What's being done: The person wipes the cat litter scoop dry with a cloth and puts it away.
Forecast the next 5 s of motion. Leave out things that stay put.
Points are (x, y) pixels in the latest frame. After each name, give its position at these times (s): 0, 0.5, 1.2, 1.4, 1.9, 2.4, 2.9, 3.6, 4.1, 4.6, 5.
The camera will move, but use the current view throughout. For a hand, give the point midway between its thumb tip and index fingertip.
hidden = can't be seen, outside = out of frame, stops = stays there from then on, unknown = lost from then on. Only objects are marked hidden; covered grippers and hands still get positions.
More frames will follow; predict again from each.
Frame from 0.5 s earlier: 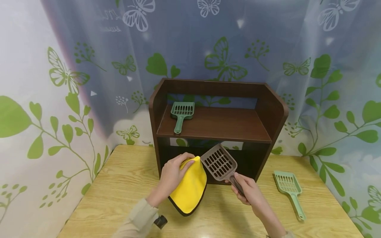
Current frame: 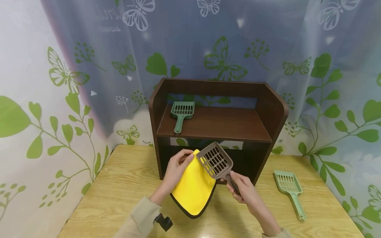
yellow cloth: (193, 186) (191, 178) (191, 184) (189, 186) (187, 187) (186, 182) (187, 178) (197, 180) (184, 182) (189, 180) (197, 178)
brown litter scoop: (220, 167) (210, 176) (216, 170) (219, 169) (215, 173) (211, 181) (208, 187) (206, 193) (214, 191) (221, 171) (212, 171)
left hand: (194, 153) (197, 146) (196, 152) (194, 154) (194, 155) (196, 152) (206, 160) (212, 168) (199, 161) (191, 152) (191, 150)
right hand: (224, 173) (218, 181) (223, 176) (225, 174) (223, 178) (220, 184) (217, 188) (217, 191) (224, 190) (225, 177) (215, 178)

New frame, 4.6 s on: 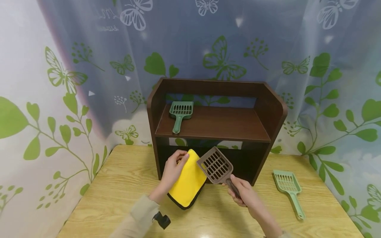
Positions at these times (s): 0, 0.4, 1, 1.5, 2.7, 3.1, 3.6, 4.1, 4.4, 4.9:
yellow cloth: (188, 180) (196, 178) (198, 181) (204, 187) (189, 184) (189, 182) (188, 185) (188, 185) (189, 184) (192, 187)
brown litter scoop: (220, 171) (211, 171) (211, 169) (215, 163) (212, 180) (207, 184) (214, 175) (220, 169) (225, 149) (219, 118)
left hand: (190, 153) (189, 150) (192, 152) (198, 159) (195, 152) (197, 151) (195, 155) (191, 157) (192, 158) (196, 161)
right hand: (224, 177) (214, 178) (212, 177) (216, 171) (218, 188) (215, 192) (222, 183) (227, 177) (232, 160) (225, 130)

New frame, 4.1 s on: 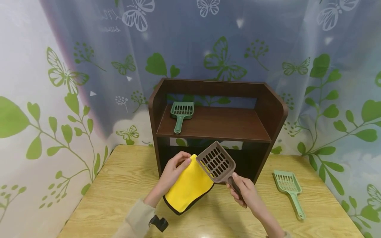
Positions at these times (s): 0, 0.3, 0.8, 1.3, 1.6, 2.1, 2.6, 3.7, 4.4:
brown litter scoop: (221, 169) (226, 149) (220, 118) (216, 114) (213, 114) stops
left hand: (191, 157) (193, 158) (197, 161) (197, 163) (197, 164) (197, 164) (196, 162) (195, 165) (197, 166)
right hand: (228, 177) (233, 160) (225, 130) (215, 121) (212, 119) (213, 121) (227, 120) (276, 165) (292, 189)

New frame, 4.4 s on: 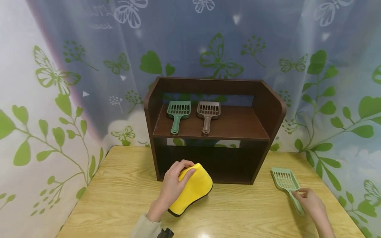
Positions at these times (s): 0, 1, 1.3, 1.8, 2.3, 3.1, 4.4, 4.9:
yellow cloth: (192, 188) (191, 189) (192, 190) (195, 190) (195, 189) (191, 188) (192, 162) (192, 162)
light green litter scoop: (288, 186) (289, 187) (291, 185) (286, 189) (276, 195) (242, 185) (214, 177) (215, 175)
left hand: (195, 166) (196, 168) (197, 168) (199, 168) (200, 168) (195, 166) (212, 169) (210, 172)
right hand: (290, 186) (285, 191) (285, 191) (279, 194) (272, 199) (242, 187) (213, 177) (213, 177)

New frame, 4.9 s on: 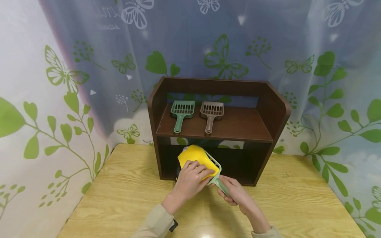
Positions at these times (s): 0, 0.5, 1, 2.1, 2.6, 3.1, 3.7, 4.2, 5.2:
yellow cloth: (195, 161) (189, 159) (194, 162) (193, 161) (190, 170) (195, 163) (184, 183) (191, 182) (189, 178)
left hand: (212, 172) (207, 160) (214, 163) (202, 173) (201, 162) (204, 164) (191, 157) (194, 152) (194, 152)
right hand: (215, 177) (213, 178) (216, 177) (220, 178) (216, 180) (221, 177) (224, 174) (217, 177) (218, 177)

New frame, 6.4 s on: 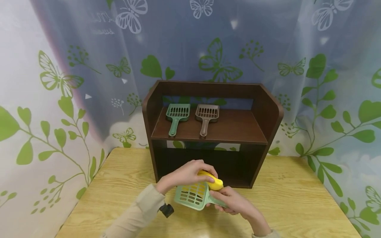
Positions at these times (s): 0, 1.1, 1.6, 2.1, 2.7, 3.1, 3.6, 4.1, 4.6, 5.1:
yellow cloth: (204, 182) (186, 182) (186, 186) (189, 178) (201, 187) (198, 186) (189, 178) (187, 181) (188, 184) (182, 189)
light green litter scoop: (198, 197) (208, 183) (214, 175) (210, 172) (212, 167) (210, 170) (208, 177) (215, 180) (233, 167) (242, 139)
left hand: (214, 177) (191, 158) (191, 161) (187, 154) (195, 162) (192, 160) (184, 152) (185, 156) (187, 159) (186, 165)
right hand: (208, 193) (215, 184) (221, 179) (213, 180) (212, 175) (211, 178) (211, 186) (220, 188) (238, 175) (244, 147)

